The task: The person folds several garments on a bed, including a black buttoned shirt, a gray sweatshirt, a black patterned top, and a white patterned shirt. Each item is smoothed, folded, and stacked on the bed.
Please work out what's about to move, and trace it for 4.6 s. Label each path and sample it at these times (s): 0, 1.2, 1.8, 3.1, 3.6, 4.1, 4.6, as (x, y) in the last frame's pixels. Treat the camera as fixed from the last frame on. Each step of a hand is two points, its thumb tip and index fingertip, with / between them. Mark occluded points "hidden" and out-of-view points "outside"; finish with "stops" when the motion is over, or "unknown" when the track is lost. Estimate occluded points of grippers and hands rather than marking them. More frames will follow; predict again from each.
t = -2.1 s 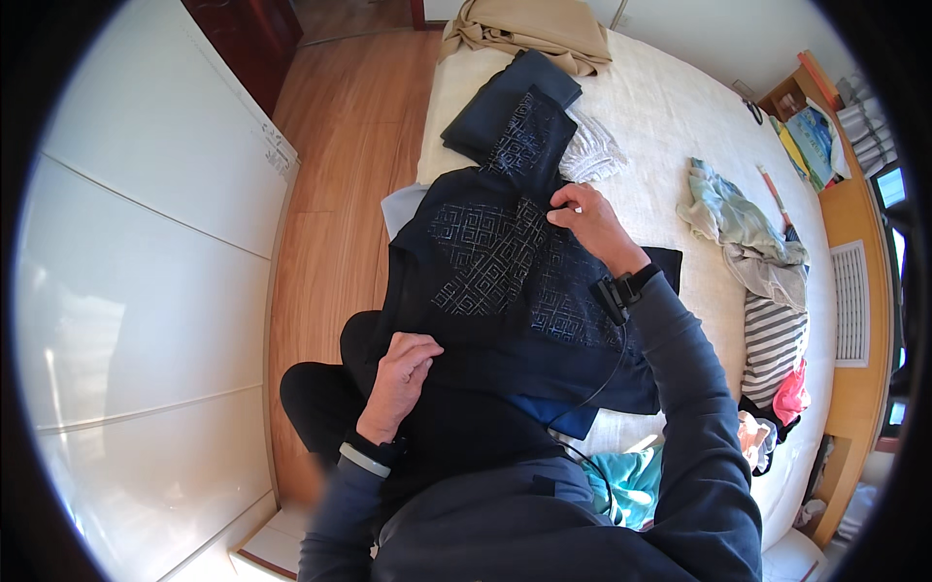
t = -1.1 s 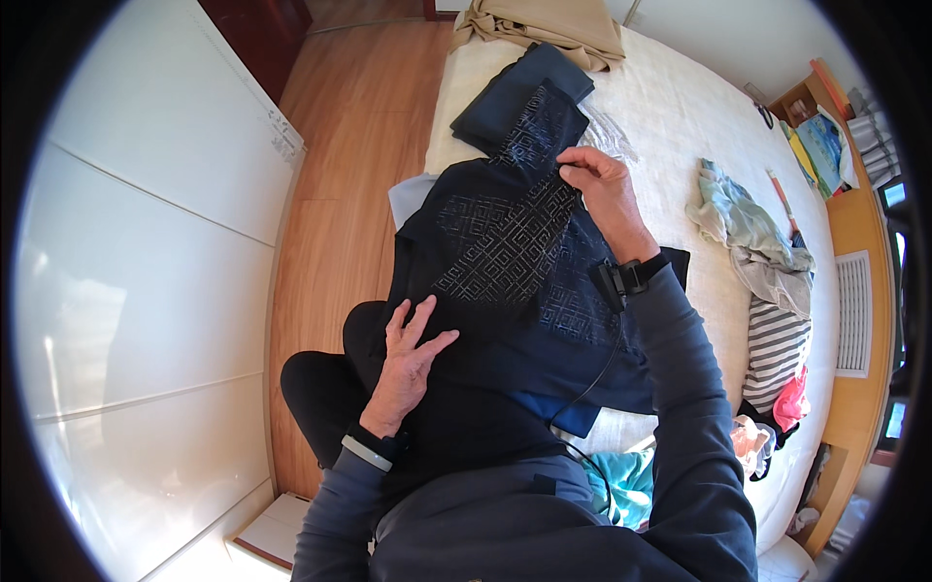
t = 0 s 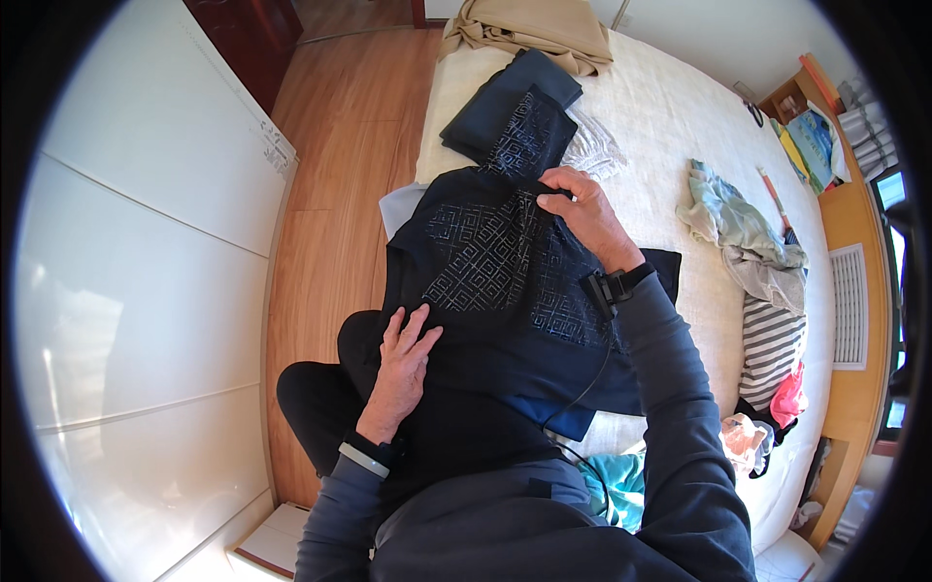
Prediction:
black patterned top: (507, 284) (523, 285) (522, 286) (536, 323) (533, 326) (522, 323) (527, 319)
left hand: (422, 357)/(441, 330) (418, 355)/(421, 339) (377, 343)/(382, 318) (403, 278)/(405, 254) (404, 276)/(396, 227) (398, 271)/(392, 231) (399, 253)/(407, 241)
right hand: (539, 200)/(542, 187) (597, 384)/(582, 381) (583, 179)/(575, 158) (669, 270)/(667, 262) (652, 341)/(660, 317) (535, 440)/(528, 401) (592, 366)/(585, 355)

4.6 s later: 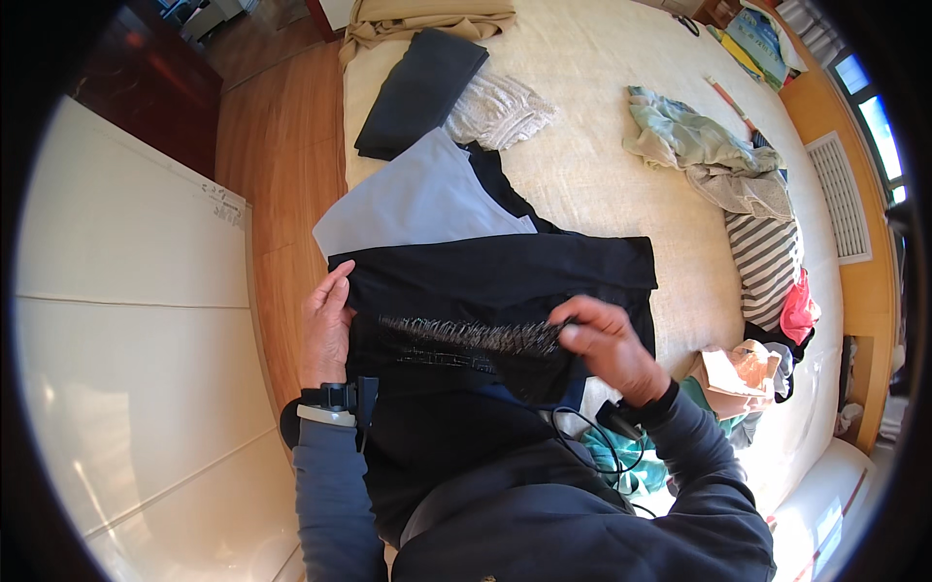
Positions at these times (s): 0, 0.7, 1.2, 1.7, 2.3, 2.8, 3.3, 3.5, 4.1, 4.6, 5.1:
black patterned top: (488, 303) (491, 302) (493, 305) (449, 287) (435, 310) (434, 303) (449, 295) (446, 269) (447, 253) (464, 271) (437, 226)
left hand: (344, 276)/(351, 261) (331, 275)/(330, 266) (444, 323)/(457, 277) (329, 328)/(358, 296) (357, 348)/(345, 312) (370, 335)/(331, 310) (421, 396)/(421, 358) (494, 421)/(495, 352) (352, 242)/(333, 211) (394, 256)/(395, 240) (372, 313)/(366, 279)
right hand: (563, 336)/(551, 328) (584, 303)/(587, 281) (596, 290)/(620, 287) (424, 302)/(442, 256) (532, 320)/(540, 305) (489, 319)/(488, 291) (507, 265)/(497, 245) (455, 196)/(424, 160) (523, 324)/(520, 330) (521, 297)/(520, 285) (513, 194)/(494, 184)

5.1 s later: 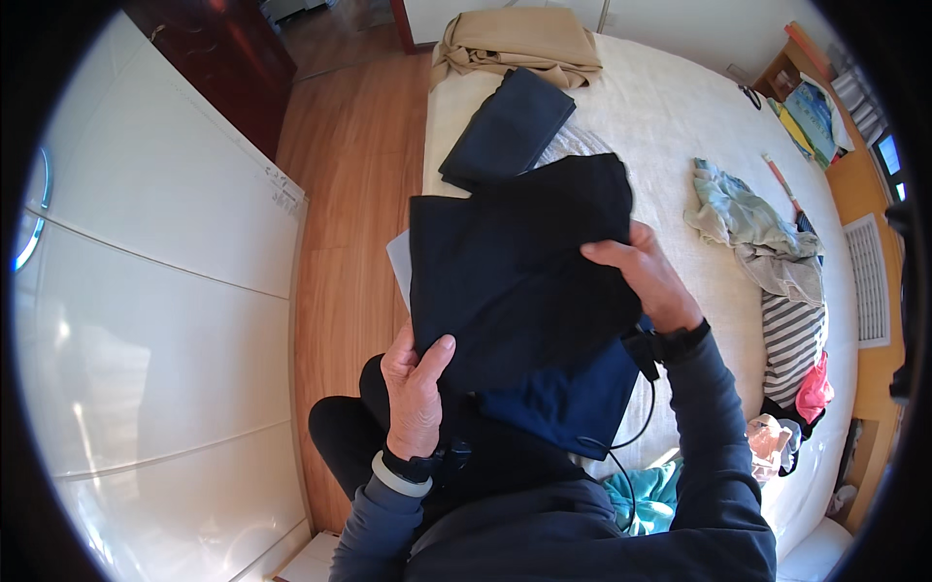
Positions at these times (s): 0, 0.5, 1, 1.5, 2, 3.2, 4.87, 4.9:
black patterned top: (517, 269) (489, 282) (486, 282) (487, 279) (479, 277) (483, 279) (491, 287) (492, 288)
white dotted pants: (578, 143) (578, 143) (578, 143) (578, 143) (578, 143) (578, 143) (680, 128) (675, 124)
left hand: (449, 340)/(444, 306) (436, 323)/(411, 319) (436, 314)/(436, 303) (432, 316)/(434, 310) (430, 314)/(423, 307) (434, 313)/(421, 305) (438, 320)/(432, 306) (438, 321)/(433, 307)
right hand: (594, 255)/(579, 242) (558, 257)/(584, 235) (538, 269)/(552, 245) (535, 269)/(531, 251) (526, 266)/(535, 240) (531, 266)/(540, 240) (674, 159)/(687, 120) (677, 174)/(691, 130)

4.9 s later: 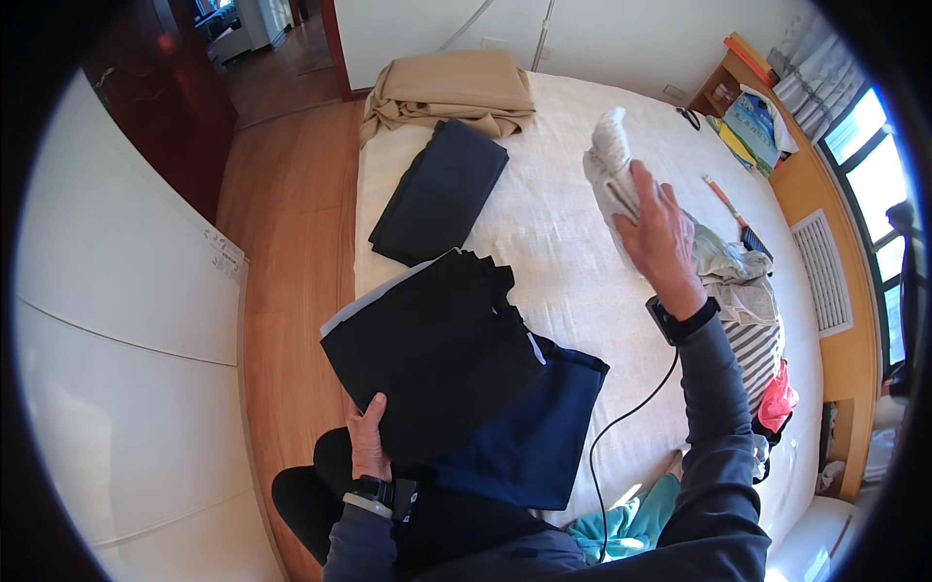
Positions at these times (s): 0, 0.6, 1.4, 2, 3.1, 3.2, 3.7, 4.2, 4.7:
white dotted pants: (612, 175) (575, 280) (681, 275) (656, 270) (617, 323) (618, 321) (614, 323) (635, 339) (637, 338)
right hand: (615, 223)/(628, 175) (565, 332)/(559, 307) (748, 182)/(732, 175) (771, 314)/(768, 296) (632, 361)/(633, 350) (647, 358)/(650, 345) (686, 363)/(691, 340) (720, 429)/(721, 417) (721, 373)/(732, 350)

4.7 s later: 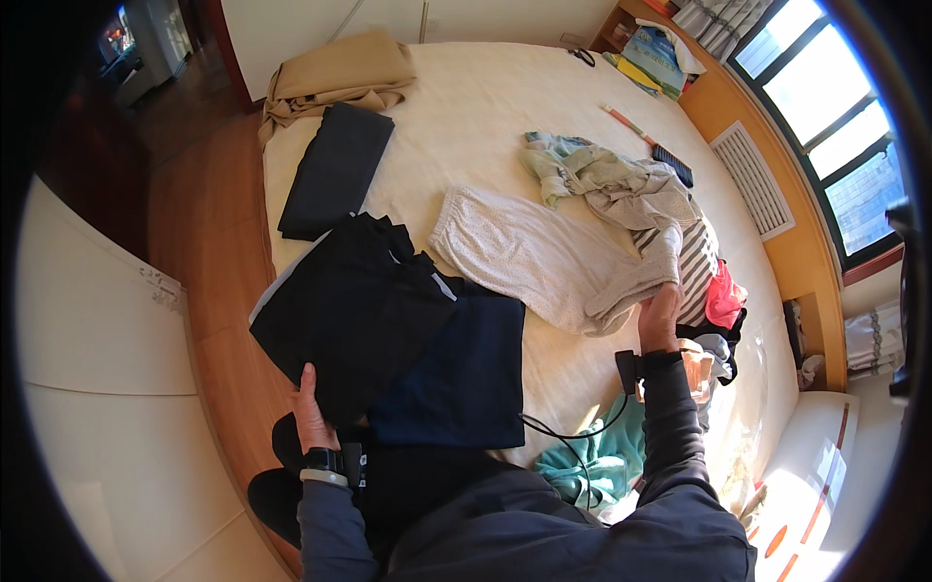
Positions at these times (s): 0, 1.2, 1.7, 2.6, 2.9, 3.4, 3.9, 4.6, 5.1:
black patterned top: (349, 317) (353, 323) (359, 321) (366, 331) (359, 334) (352, 330) (352, 324) (346, 303) (356, 301)
white dotted pants: (556, 265) (508, 246) (500, 232) (444, 165) stops
white patterned shirt: (638, 195) (638, 195) (638, 195) (638, 195) (638, 195) (638, 195) (650, 181) (522, 242) (522, 242)
left hand: (305, 368)/(311, 363) (306, 373)/(312, 368) (312, 368)/(312, 358) (313, 374)/(312, 361) (307, 382)/(308, 376) (303, 378)/(308, 372) (303, 371)/(309, 369) (297, 376)/(294, 356) (307, 374)/(309, 357)
right hand: (653, 280)/(659, 256) (554, 265)/(581, 257) (532, 224)/(528, 204) (468, 148)/(485, 114) (387, 212)/(395, 179) (582, 230)/(608, 200) (676, 186)/(674, 185) (478, 496)/(457, 479) (458, 320)/(469, 268)

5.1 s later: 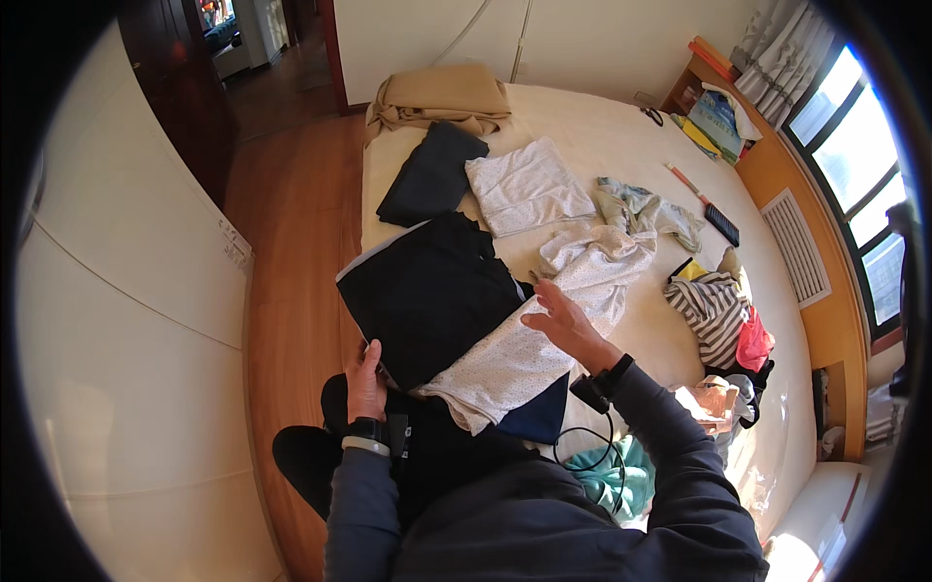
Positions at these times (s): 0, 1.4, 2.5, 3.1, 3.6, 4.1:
black patterned top: (427, 295) (459, 329) (426, 317) (416, 106) (437, 85) (437, 85)
light blue-gray folded sweatshirt: (364, 258) (402, 276) (393, 256) (435, 79) (435, 57) (435, 57)
black folded buttoned shirt: hidden (435, 311) (351, 283) (485, 103) (484, 86) (484, 86)
left hand: (374, 340)/(376, 331) (411, 347)/(411, 340) (388, 308)/(391, 322) (364, 127)/(376, 125) (373, 106)/(371, 114) (404, 174)/(407, 192)
right hand: (523, 318)/(538, 280) (499, 302)/(496, 283) (469, 347)/(483, 340) (469, 98)/(480, 96) (458, 207)/(486, 218) (389, 215)/(398, 232)

